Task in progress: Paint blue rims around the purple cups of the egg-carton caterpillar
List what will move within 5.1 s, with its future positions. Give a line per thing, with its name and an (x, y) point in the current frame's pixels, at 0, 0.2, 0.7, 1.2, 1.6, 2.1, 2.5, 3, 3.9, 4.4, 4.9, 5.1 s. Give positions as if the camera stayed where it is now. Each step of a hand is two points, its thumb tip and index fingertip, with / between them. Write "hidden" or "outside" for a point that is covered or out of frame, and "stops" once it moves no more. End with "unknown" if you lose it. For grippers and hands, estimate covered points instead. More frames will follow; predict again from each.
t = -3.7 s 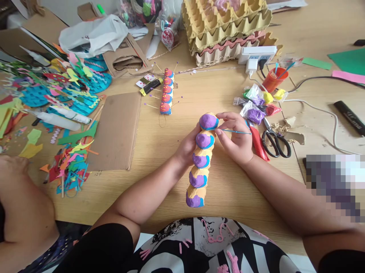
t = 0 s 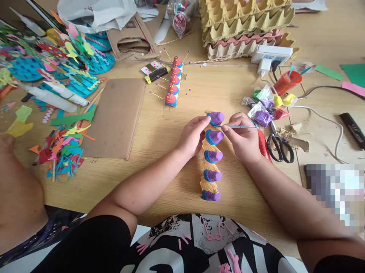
purple, blue and yellow egg-carton caterpillar: (212, 156) (213, 157) (214, 158) (213, 158) (214, 158) (212, 157) (213, 157) (210, 156) (207, 156) stops
thin blue brush-like craft tool: (238, 127) (238, 127) (239, 127) (239, 127) (240, 127) (239, 127) (240, 128) (239, 129) (239, 130) (239, 133) (237, 139) (237, 139)
right hand: (221, 127)/(227, 130) (221, 127)/(226, 130) (221, 126)/(228, 132) (221, 126)/(228, 133) (221, 125)/(229, 133) (221, 126)/(229, 133) (221, 125)/(229, 134) (221, 126)/(230, 134) (221, 127)/(229, 134) (220, 129)/(224, 134) (219, 133)/(220, 136) (218, 132)/(220, 134)

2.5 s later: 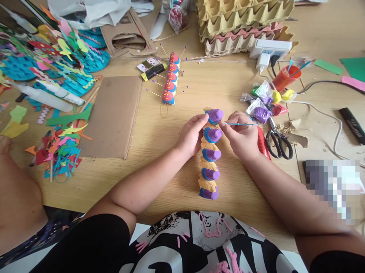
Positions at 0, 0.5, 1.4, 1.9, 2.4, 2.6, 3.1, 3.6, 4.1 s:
purple, blue and yellow egg-carton caterpillar: (211, 154) (209, 153) (205, 154) (203, 154) (203, 154) (203, 154) (206, 155) (210, 155) (212, 155)
thin blue brush-like craft tool: (238, 124) (237, 125) (237, 126) (237, 129) (235, 136) (235, 135) (235, 131) (231, 129) (232, 127)
right hand: (218, 122)/(228, 131) (219, 123)/(228, 131) (219, 124)/(227, 131) (218, 126)/(222, 131) (217, 131)/(218, 133) (216, 129)/(218, 131) (217, 128)/(221, 131) (215, 127)/(222, 133) (215, 124)/(224, 132)

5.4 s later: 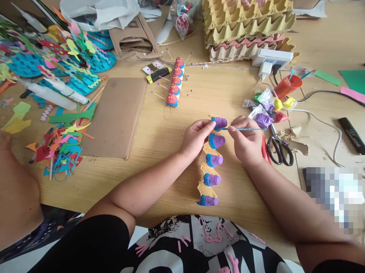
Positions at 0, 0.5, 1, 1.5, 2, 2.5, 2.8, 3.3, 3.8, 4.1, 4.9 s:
purple, blue and yellow egg-carton caterpillar: (213, 160) (208, 159) (215, 157) (217, 160) (217, 163) (223, 159) (228, 159) (230, 161) (228, 161) (226, 161) (205, 162)
thin blue brush-like craft tool: (242, 129) (251, 118) hidden hidden hidden hidden hidden hidden hidden hidden (234, 125)
left hand: (219, 120)/(216, 125) (214, 116)/(214, 125) (210, 114)/(218, 117) (210, 115)/(216, 120) (211, 114)/(217, 122) (219, 120)/(220, 125) (225, 130)/(220, 133) (227, 129)/(219, 136) (224, 130)/(218, 132) (221, 126)/(219, 130) (214, 113)/(216, 124)
right hand: (228, 127)/(233, 132) (243, 112)/(248, 118) (232, 119)/(225, 124) (230, 123)/(228, 128) (229, 124)/(226, 131) (235, 119)/(227, 124) (236, 119)/(229, 126) (235, 118)/(229, 125) (235, 118)/(228, 127) (234, 118)/(225, 125) (213, 134)/(221, 115)

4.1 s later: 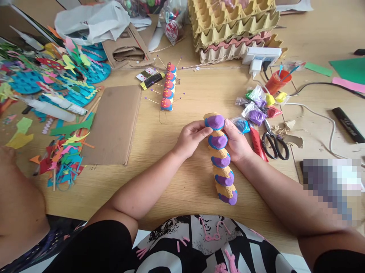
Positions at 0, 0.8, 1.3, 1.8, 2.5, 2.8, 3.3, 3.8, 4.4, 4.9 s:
purple, blue and yellow egg-carton caterpillar: (221, 160) (201, 162) (202, 162) (200, 160) (198, 157) (200, 158) stops
left hand: (212, 126)/(212, 130) (206, 114)/(209, 125) (204, 112)/(211, 124) (203, 111)/(213, 122) (191, 109)/(209, 122) (194, 111)/(212, 124) (197, 112)/(214, 124) (199, 114)/(213, 123) stops
right hand: (225, 118)/(218, 125) (206, 135)/(213, 115) (207, 134)/(212, 115) (208, 134)/(209, 117) (214, 124)/(212, 128) (210, 129)/(209, 128) (212, 128)/(213, 134) (210, 130)/(214, 135) (213, 128)/(212, 133) (214, 127)/(216, 134)

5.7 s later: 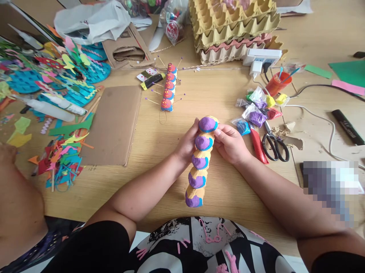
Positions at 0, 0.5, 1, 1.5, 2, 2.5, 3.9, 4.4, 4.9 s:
purple, blue and yellow egg-carton caterpillar: (201, 162) (202, 163) (200, 163) (200, 164) (199, 165) (203, 164) (205, 163) (214, 163) (214, 164)
left hand: (198, 116)/(215, 121) (201, 116)/(217, 127) (203, 115)/(215, 125) (204, 113)/(216, 131) (205, 114)/(214, 131) (206, 117)/(217, 130) (202, 118)/(218, 126) (201, 117)/(214, 121) (206, 118)/(215, 123)
right hand: (214, 130)/(214, 133) (218, 128)/(223, 137) (220, 126)/(223, 135) (220, 127)/(225, 137) (219, 129)/(224, 136) (220, 127)/(224, 137) (221, 125)/(223, 135) (219, 126)/(222, 134) (226, 122)/(216, 129)

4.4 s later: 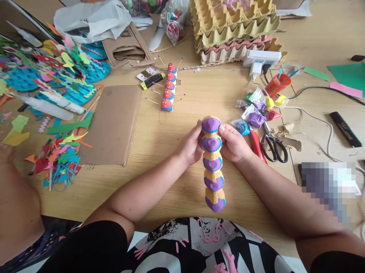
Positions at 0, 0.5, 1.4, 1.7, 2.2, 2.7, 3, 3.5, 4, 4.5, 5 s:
purple, blue and yellow egg-carton caterpillar: (213, 163) (214, 164) (216, 167) (214, 166) (213, 166) (221, 161) (219, 163) (216, 163) (215, 167) (213, 166) (211, 165)
left hand: (201, 117)/(214, 121) (205, 118)/(214, 124) (205, 121)/(208, 131) (204, 119)/(208, 130) (204, 118)/(203, 132) (213, 127)/(215, 127) (212, 127)/(213, 128) (207, 121)/(209, 129) (208, 121)/(213, 128) (208, 120)/(215, 125) (205, 117)/(213, 123)
right hand: (219, 126)/(221, 135) (225, 123)/(215, 129) (223, 126)/(214, 127) (224, 125)/(215, 127) (220, 127)/(211, 127) (226, 119)/(216, 122) (225, 120)/(213, 122) (224, 123)/(212, 124) (224, 123)/(218, 129) (223, 123)/(219, 131) (221, 127)/(218, 132)

